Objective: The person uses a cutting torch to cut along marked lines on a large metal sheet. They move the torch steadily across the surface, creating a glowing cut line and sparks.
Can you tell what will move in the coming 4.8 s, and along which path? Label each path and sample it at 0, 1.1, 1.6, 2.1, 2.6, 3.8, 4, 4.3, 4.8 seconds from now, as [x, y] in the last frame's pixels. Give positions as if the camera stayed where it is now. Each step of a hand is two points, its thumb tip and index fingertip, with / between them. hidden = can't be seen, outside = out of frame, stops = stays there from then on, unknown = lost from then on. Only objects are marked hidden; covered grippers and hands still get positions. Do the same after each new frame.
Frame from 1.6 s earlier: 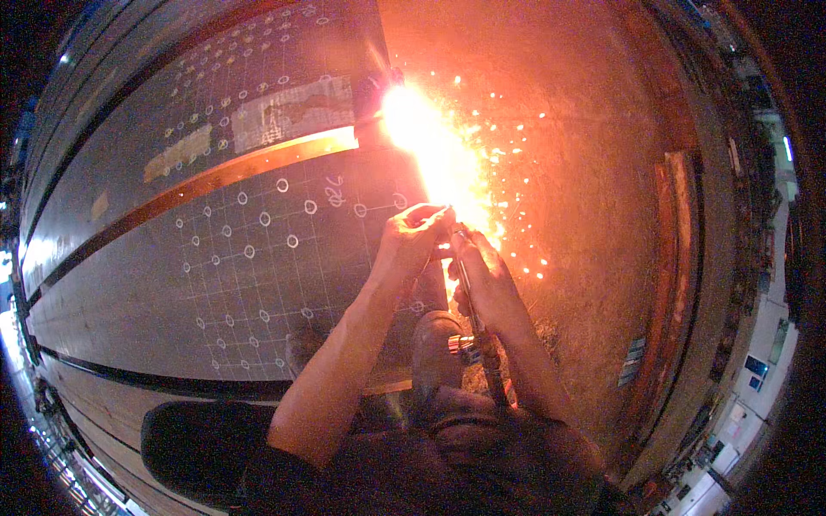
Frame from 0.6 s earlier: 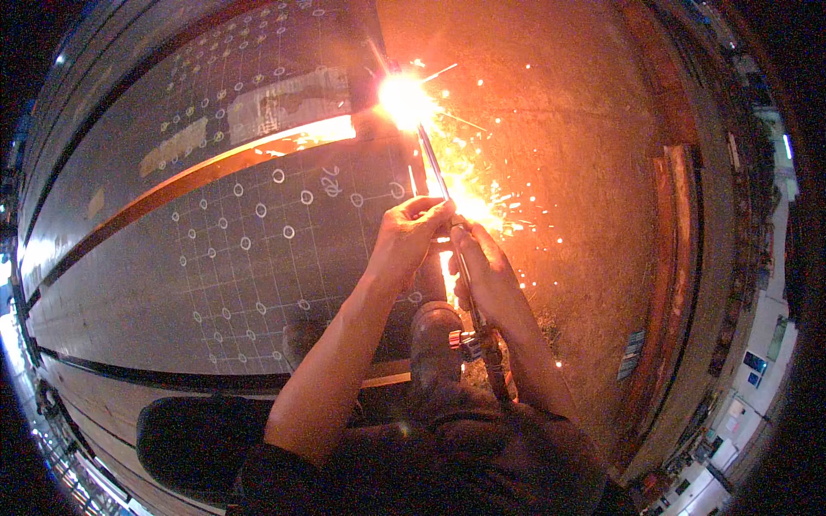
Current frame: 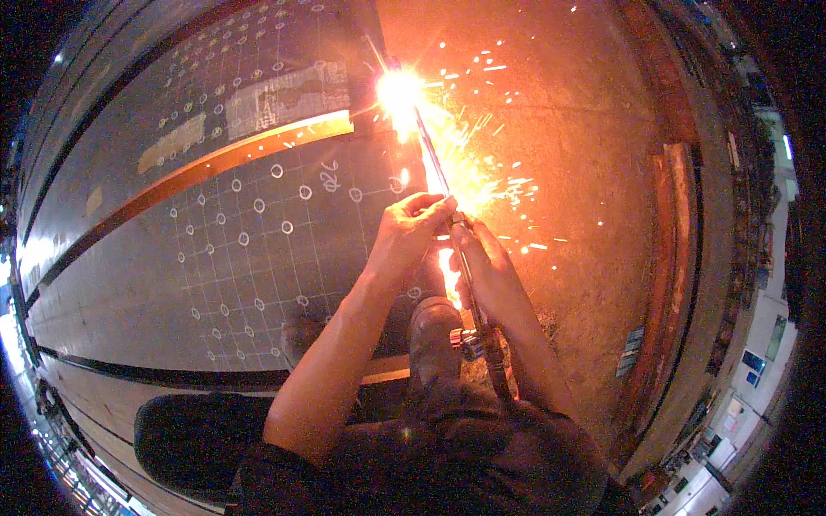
long brass and steel cutting torch: [457, 215] [462, 223] [463, 226] [464, 229] [466, 232] [466, 236] [467, 238] stops
left hand: [450, 201]/[455, 201] [454, 205]/[457, 208] [457, 210]/[459, 211] [458, 211]/[461, 214] [461, 213]/[461, 217] [461, 219]/[462, 222] [462, 219]/[463, 220] [463, 221]/[462, 223] [464, 225]/[465, 228]
right hand: [462, 229]/[454, 228] [467, 235]/[459, 234] [469, 238]/[461, 233] [467, 241]/[461, 234] [469, 244]/[463, 236] [471, 250]/[464, 244] [472, 251]/[466, 240] [472, 252]/[465, 240] [476, 255]/[467, 247]

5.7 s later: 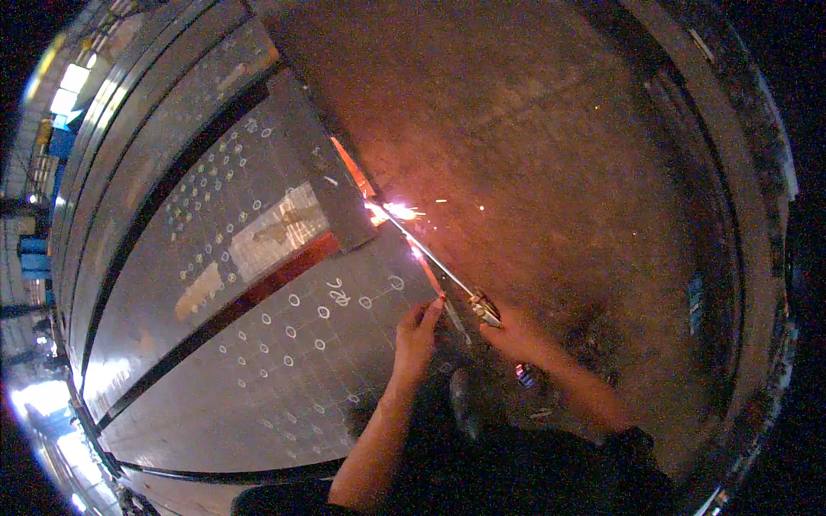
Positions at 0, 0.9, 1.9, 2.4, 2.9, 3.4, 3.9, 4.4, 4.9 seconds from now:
long brass and steel cutting torch: [475, 298] [361, 290] [593, 135] hidden hidden hidden hidden hidden hidden
left hand: [439, 302]/[441, 304] [355, 273]/[366, 288] [218, 341]/[220, 322] [186, 496]/[194, 488] [115, 438]/[120, 430] [58, 335]/[67, 329] [97, 374]/[108, 379] [101, 404]/[114, 411] [94, 413]/[104, 416]
right hand: [482, 330]/[479, 293] [390, 308]/[370, 316] [649, 135]/[581, 161] unknown

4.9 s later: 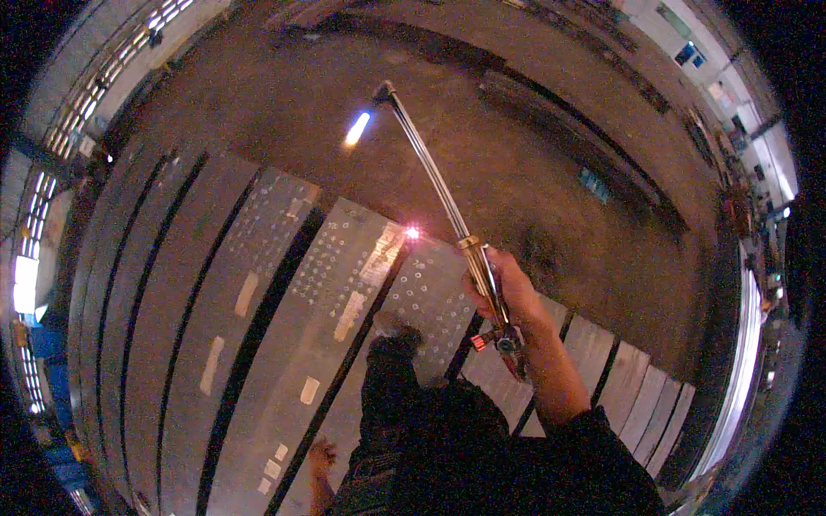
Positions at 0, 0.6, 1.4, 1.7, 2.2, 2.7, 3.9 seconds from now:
long brass and steel cutting torch: [469, 245] [482, 402] [433, 349] [404, 297] [411, 248] [398, 313] outside
left hand: [320, 437]/[326, 436] [464, 479]/[463, 461] [339, 394]/[350, 403] [314, 385]/[327, 394] [303, 380]/[315, 395] [321, 371]/[328, 377] outside/[458, 515]
right hand: [497, 247]/[474, 271] [494, 429]/[488, 402] [422, 360]/[433, 348] [399, 304]/[405, 302] [407, 255]/[413, 256] [400, 317]/[394, 315] outside

